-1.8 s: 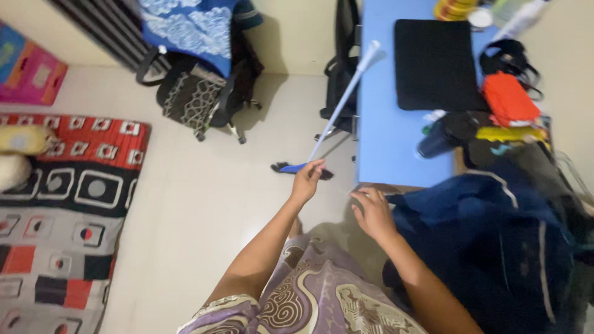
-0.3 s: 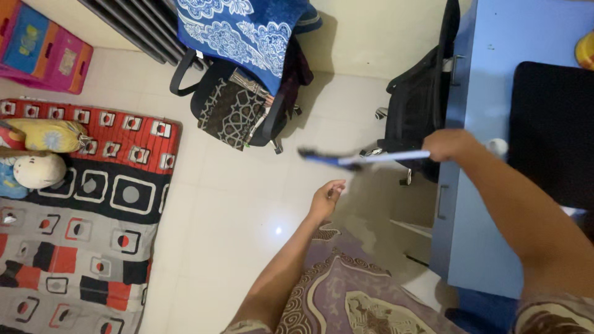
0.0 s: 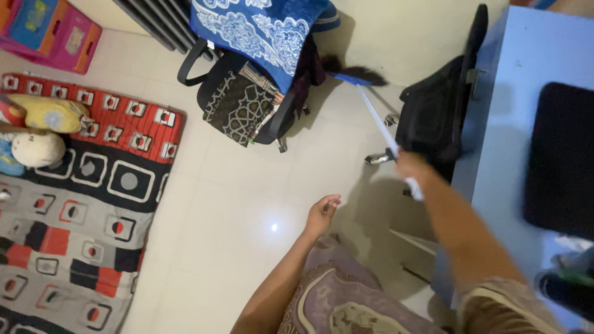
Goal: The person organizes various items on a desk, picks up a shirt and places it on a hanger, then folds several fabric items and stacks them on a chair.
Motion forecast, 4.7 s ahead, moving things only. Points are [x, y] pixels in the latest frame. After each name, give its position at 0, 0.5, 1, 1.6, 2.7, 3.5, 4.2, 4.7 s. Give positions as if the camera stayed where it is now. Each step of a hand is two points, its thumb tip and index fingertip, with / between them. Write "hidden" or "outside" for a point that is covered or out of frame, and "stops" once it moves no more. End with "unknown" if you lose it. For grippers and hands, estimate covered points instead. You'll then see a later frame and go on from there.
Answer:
blue broom with black bristles: [377, 121] [349, 220] [398, 283] outside [299, 292] [242, 229] [275, 140] [219, 165]
left hand: [336, 205]/[339, 197] [337, 227]/[340, 220] [367, 295]/[370, 283] outside [331, 267]/[327, 266] [318, 214]/[313, 205] [310, 147]/[307, 150] [253, 121]/[250, 125]
right hand: [399, 155]/[400, 150] [374, 271]/[371, 246] [406, 324]/[405, 305] outside [343, 258]/[337, 255] [333, 220]/[330, 216] [356, 155]/[349, 153] [324, 114]/[319, 115]

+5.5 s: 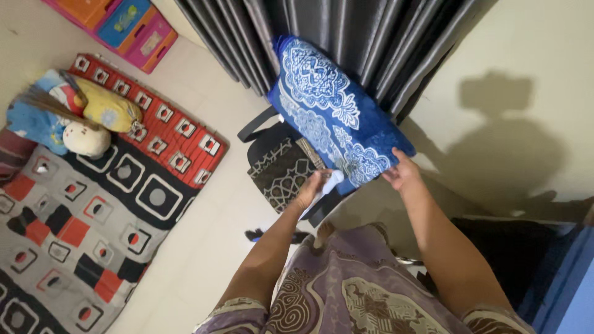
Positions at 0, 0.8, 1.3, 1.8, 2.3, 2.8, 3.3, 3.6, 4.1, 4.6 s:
blue broom with black bristles: [304, 212] [274, 188] stops
blue prayer mat with white pattern: [336, 116] [336, 95] [335, 88] [334, 82] [345, 70] [346, 93] [346, 91] [337, 91] [351, 73] [378, 125]
maroon plaid shirt: [377, 159] [377, 159] [367, 147] [385, 139] [400, 120] [386, 169] [372, 179] [371, 158] [407, 111] [514, 199]
black swivel chair with armrests: [297, 167] [308, 166] [308, 160] [309, 164] [311, 159] [310, 162] [321, 167] stops
left hand: [320, 170]/[332, 170] [350, 119]/[327, 85] [336, 104]/[333, 68] [332, 102]/[330, 68] [339, 95]/[339, 58] [339, 98]/[334, 67] [326, 96]/[320, 59] [312, 108]/[309, 73] [326, 101]/[327, 67] [352, 155]/[362, 127]
right hand: [393, 150]/[393, 152] [365, 123]/[366, 117] [380, 157]/[381, 143] [423, 101]/[421, 102] [454, 67]/[449, 67] [400, 135]/[403, 133] [351, 137]/[370, 122] [363, 107]/[369, 103] [465, 82]/[469, 75] outside

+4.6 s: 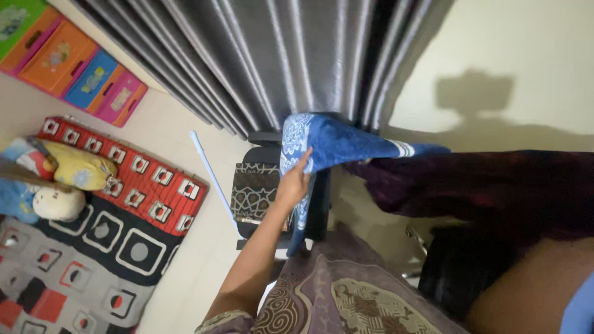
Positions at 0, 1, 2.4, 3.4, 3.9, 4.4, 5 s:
maroon plaid shirt: [473, 187] outside outside outside outside outside outside
left hand: [307, 176]/[309, 148] [454, 306]/[463, 273] outside outside outside outside outside
right hand: outside/[593, 151] [545, 316]/[520, 297] outside outside outside outside outside

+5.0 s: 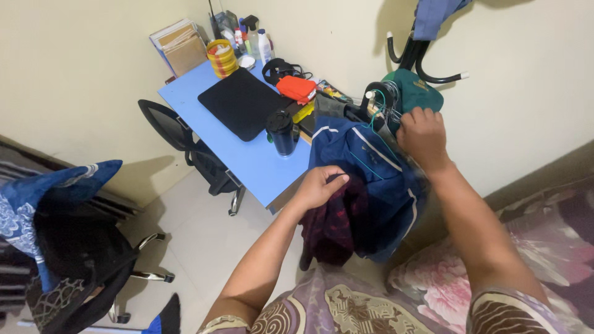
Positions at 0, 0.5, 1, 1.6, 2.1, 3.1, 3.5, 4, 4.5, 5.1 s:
maroon plaid shirt: [334, 221] [337, 211] [339, 211] [342, 209] [343, 210] [365, 187] [375, 188] [360, 203] [311, 250] [290, 297]
silver wire hanger: hidden hidden hidden [413, 144] [412, 132] [425, 125] [485, 165] [583, 225] [390, 252] [342, 284]
left hand: [346, 178]/[345, 181] [354, 166]/[351, 169] [356, 165]/[353, 170] [359, 163]/[356, 167] [371, 149]/[367, 146] [393, 101]/[389, 100] [396, 97]/[387, 102] [377, 150]/[364, 128] [300, 208]/[277, 181] [333, 292]/[339, 244]
right hand: [403, 125]/[406, 124] [395, 123]/[391, 114] [391, 115]/[393, 115] [393, 117]/[398, 115] [396, 104]/[399, 103] [422, 110]/[426, 107] [503, 156]/[509, 153] [568, 196]/[567, 197] [406, 240]/[403, 238] [349, 269]/[346, 266]

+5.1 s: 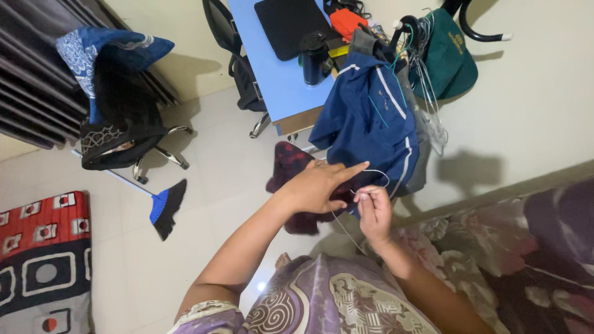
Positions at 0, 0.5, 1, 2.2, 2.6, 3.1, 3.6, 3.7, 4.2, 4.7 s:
maroon plaid shirt: [302, 190] [286, 197] [275, 177] [254, 180] [273, 175] [294, 180] [365, 140] [373, 136] [377, 129] [358, 116]
silver wire hanger: [351, 206] [303, 204] [269, 168] [261, 161] [279, 157] [298, 162] [390, 97] [393, 94] [396, 96] [373, 92]
left hand: [341, 202]/[363, 159] [283, 177]/[296, 179] [236, 147]/[259, 147] [227, 144]/[242, 141] [254, 163]/[258, 160] [271, 151]/[288, 136] [320, 137]/[319, 100] [318, 142]/[319, 108] [312, 162]/[310, 140] [282, 187]/[275, 168]
right hand: [362, 195]/[361, 192] [317, 208]/[312, 185] [330, 165]/[328, 170] [307, 162]/[311, 158] [298, 170]/[308, 159] [332, 173]/[336, 168] [420, 108]/[419, 112] [425, 104]/[424, 107] [426, 109]/[433, 109] [335, 138]/[332, 129]

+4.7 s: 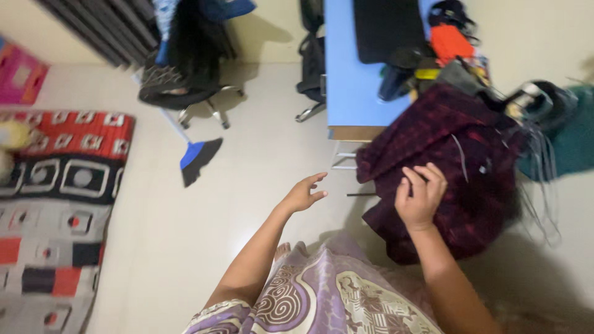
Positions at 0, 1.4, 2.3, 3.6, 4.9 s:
blue prayer mat with white pattern: [190, 11] [190, 11] outside outside outside
left hand: [325, 195]/[324, 173] [167, 110]/[163, 103] [180, 55]/[160, 43] [118, 54]/[128, 51] [73, 68]/[71, 70]
right hand: [406, 178]/[407, 169] [209, 92]/[207, 84] [219, 30]/[215, 4] [99, 23]/[92, 11] outside

